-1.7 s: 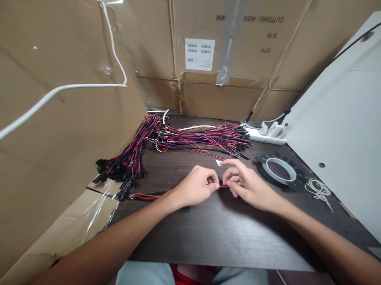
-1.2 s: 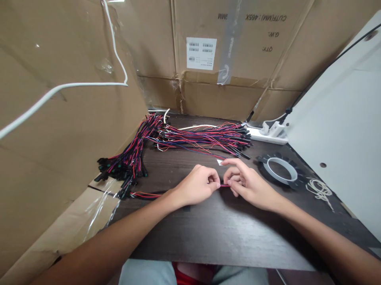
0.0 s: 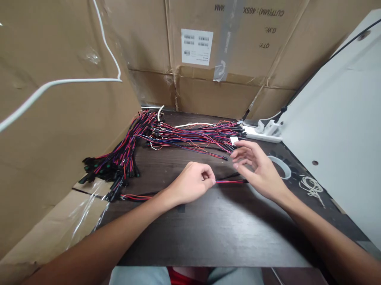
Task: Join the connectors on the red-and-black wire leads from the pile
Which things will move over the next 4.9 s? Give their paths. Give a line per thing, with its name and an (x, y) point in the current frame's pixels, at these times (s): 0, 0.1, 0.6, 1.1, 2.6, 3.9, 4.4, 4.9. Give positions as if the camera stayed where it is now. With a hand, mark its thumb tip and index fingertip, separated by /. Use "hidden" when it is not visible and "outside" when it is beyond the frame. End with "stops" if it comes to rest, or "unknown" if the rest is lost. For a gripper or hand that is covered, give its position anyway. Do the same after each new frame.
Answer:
small piece of glossy black tape: (234, 141) (227, 146) (221, 157) (220, 154) (228, 147) (222, 154) stops
right hand: (236, 164)/(234, 146) (230, 174)/(227, 150) (229, 181)/(222, 160) (230, 181)/(221, 158) (232, 170)/(229, 150) (234, 180)/(225, 158) (231, 178)/(227, 157) (229, 176)/(224, 158)

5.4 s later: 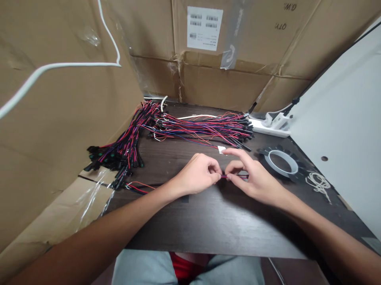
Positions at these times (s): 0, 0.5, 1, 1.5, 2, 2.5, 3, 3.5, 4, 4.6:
small piece of glossy black tape: (221, 150) (220, 150) (222, 149) (223, 147) (226, 143) (226, 141) (224, 144) (223, 147) (223, 147) (228, 147)
right hand: (229, 175)/(220, 154) (229, 179)/(220, 155) (232, 178)/(223, 154) (229, 181)/(224, 153) (227, 178)/(228, 150) (227, 177)/(228, 146) (227, 177)/(226, 149) (227, 174)/(224, 152) (227, 172)/(225, 151) (233, 167)/(228, 153)

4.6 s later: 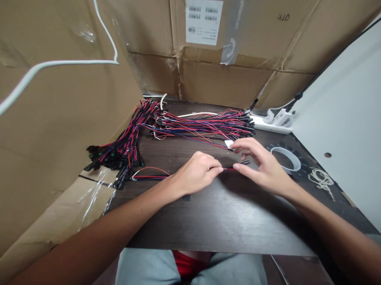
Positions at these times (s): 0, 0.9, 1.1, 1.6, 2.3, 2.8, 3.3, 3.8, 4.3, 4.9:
small piece of glossy black tape: (229, 144) (228, 169) (227, 168) (227, 169) (227, 168) (226, 164) (227, 162) (225, 164) (224, 174) (226, 171)
right hand: (234, 165)/(229, 150) (232, 169)/(231, 170) (232, 170)/(232, 172) (230, 171)/(229, 168) (229, 170)/(228, 165) (230, 166)/(231, 144) (232, 165)/(228, 168) (232, 165)/(228, 167) (229, 170)/(226, 175) (230, 175)/(227, 168)

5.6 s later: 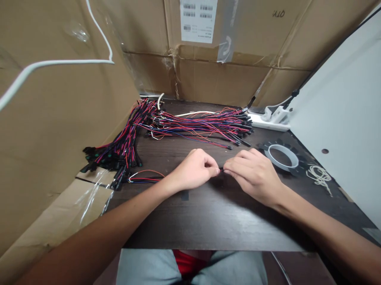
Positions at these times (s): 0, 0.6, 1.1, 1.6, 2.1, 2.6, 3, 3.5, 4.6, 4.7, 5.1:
red-and-black wire harness with connectors: (221, 169) (224, 178) (234, 186) (223, 171) (225, 177) (225, 173) (225, 174) (224, 176) (224, 172) stops
small piece of glossy black tape: (222, 169) (225, 178) hidden hidden hidden (225, 173) hidden hidden hidden hidden hidden
left hand: (217, 172)/(217, 179) (220, 177)/(217, 188) (229, 188)/(220, 193) (222, 172)/(215, 182) (221, 177)/(218, 184) (219, 171)/(219, 179) (221, 173)/(221, 177) (221, 177)/(217, 185) (221, 174)/(223, 181) (222, 173)/(224, 181) (220, 173)/(221, 177)
right hand: (229, 168)/(225, 172) (226, 178)/(230, 183) (231, 185)/(235, 194) (229, 174)/(224, 175) (225, 178)/(232, 186) (228, 175)/(226, 179) (226, 176)/(228, 184) (228, 178)/(224, 177) (228, 174)/(229, 177) stops

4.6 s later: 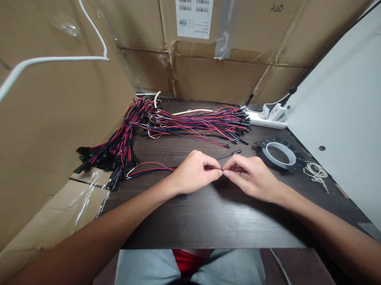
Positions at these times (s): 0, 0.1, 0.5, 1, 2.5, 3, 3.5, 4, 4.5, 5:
red-and-black wire harness with connectors: (222, 170) (222, 170) (221, 169) (217, 169) (218, 172) (216, 170) (220, 175) (220, 177) (218, 178) (217, 178)
left hand: (219, 173)/(221, 180) (220, 172)/(221, 180) (217, 171)/(219, 176) (212, 169)/(212, 172) (213, 174)/(211, 177) (209, 171)/(212, 176) (216, 177)/(219, 178) (215, 179)/(216, 181) (209, 179)/(213, 180) (213, 182)/(217, 182)
right hand: (225, 172)/(227, 175) (225, 172)/(227, 175) (227, 171)/(228, 174) (226, 170)/(222, 169) (234, 170)/(239, 176) (230, 171)/(223, 174) (228, 177)/(223, 181) (227, 180)/(222, 185) (230, 178)/(226, 183) (228, 177)/(228, 182)

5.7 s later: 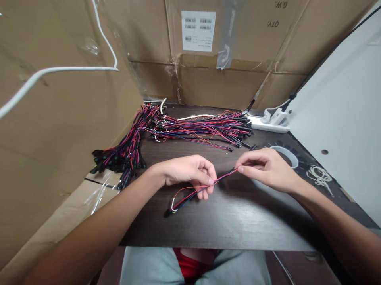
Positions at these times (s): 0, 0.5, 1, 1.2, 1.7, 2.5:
left hand: (218, 187)/(214, 184) (215, 186)/(216, 183) (218, 179)/(214, 182) (218, 178)/(214, 183) (215, 182)/(213, 186) (215, 181)/(213, 179)
right hand: (238, 169)/(238, 174) (238, 169)/(238, 175) (237, 170)/(236, 175) (236, 172)/(235, 177) (233, 174)/(233, 180) (230, 175)/(229, 180)

